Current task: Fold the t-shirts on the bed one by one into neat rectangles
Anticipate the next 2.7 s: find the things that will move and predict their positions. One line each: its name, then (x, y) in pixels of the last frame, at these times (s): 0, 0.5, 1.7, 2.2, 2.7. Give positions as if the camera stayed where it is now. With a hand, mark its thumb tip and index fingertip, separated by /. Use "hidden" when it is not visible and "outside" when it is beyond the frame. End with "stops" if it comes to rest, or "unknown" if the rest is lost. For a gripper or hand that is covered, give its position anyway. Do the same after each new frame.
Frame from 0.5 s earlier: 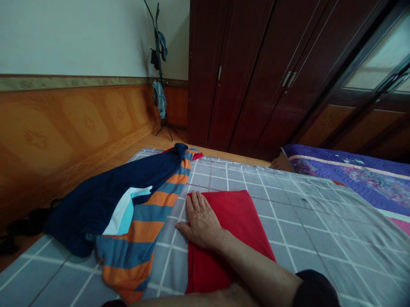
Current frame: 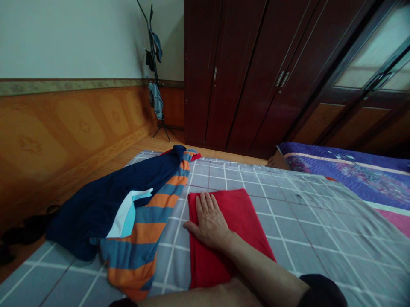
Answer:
red folded t-shirt: (229, 239) (231, 238) (232, 256) (227, 233) (242, 225)
right hand: (185, 223)/(197, 198) (178, 227)/(178, 201) (290, 297)/(290, 297) outside/(283, 294) outside/(294, 289)

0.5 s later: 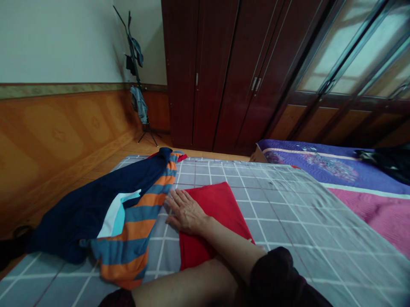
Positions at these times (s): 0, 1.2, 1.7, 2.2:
red folded t-shirt: (215, 223) (216, 239) (212, 221) (223, 211)
right hand: (167, 220)/(166, 198) (261, 261)/(262, 261) (261, 271)/(257, 261) (272, 267)/(263, 253)

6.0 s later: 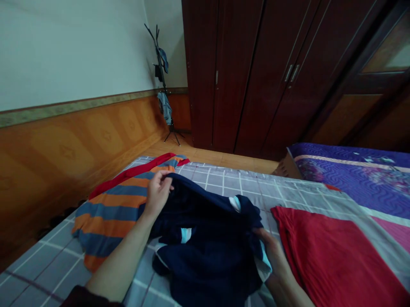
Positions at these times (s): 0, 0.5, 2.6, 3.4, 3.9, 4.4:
navy t-shirt with white and light blue trim: (208, 239) (199, 250) (194, 263) (171, 224) (202, 205) (224, 226)
left hand: (173, 178)/(174, 175) (181, 185)/(185, 180) (223, 221)/(229, 216) (179, 155)/(163, 149) (137, 170)/(142, 153) (151, 153)/(149, 156)

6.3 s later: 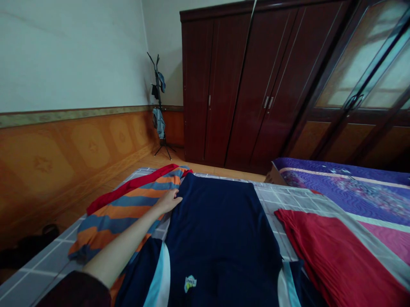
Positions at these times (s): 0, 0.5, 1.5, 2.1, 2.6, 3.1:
navy t-shirt with white and light blue trim: (221, 243) (217, 233) (217, 227) (215, 226) (217, 228) (215, 233)
left hand: (181, 199)/(181, 194) (188, 185)/(186, 184) (184, 179)/(184, 177) (185, 183)/(186, 176) stops

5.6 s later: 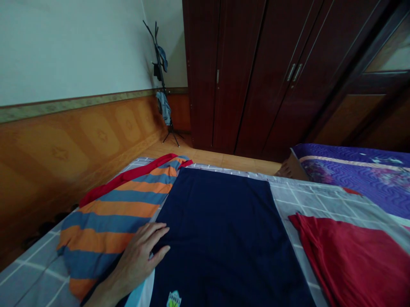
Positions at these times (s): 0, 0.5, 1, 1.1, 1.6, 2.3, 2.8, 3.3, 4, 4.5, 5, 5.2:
navy t-shirt with white and light blue trim: (224, 243) (218, 243) (216, 267) (219, 269) (217, 271) (213, 291) (223, 277) (219, 287) (224, 284) (228, 287) (228, 288) (224, 299)
left hand: (167, 245)/(170, 229) (153, 252)/(153, 232) (136, 264)/(137, 252) (132, 270)/(133, 259) (109, 268)/(112, 255) (87, 299)/(96, 277) (194, 292)/(198, 273) (163, 265)/(172, 241) (154, 250)/(154, 239) (158, 241)/(159, 235) (164, 237)/(166, 230) (164, 237)/(166, 231)

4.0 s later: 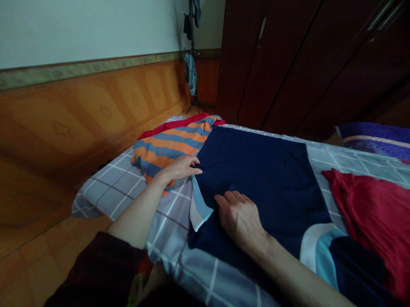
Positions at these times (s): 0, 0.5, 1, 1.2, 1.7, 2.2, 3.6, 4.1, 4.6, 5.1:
navy t-shirt with white and light blue trim: (259, 196) (263, 197) (262, 199) (261, 200) (259, 203) (258, 201) (251, 212) (247, 208) (248, 204) (239, 197)
left hand: (201, 172)/(199, 168) (203, 168)/(203, 165) (207, 167)/(207, 165) (206, 167)/(207, 165) (206, 168)/(207, 166) (208, 165)/(208, 163) (226, 224)/(235, 180) (226, 204)/(228, 177) outside outside
right hand: (225, 204)/(217, 205) (228, 197)/(218, 191) (225, 199)/(216, 186) (211, 232)/(202, 208) (213, 229)/(203, 230) (210, 240)/(204, 243) (244, 181)/(241, 180) (239, 193)/(241, 179) outside outside

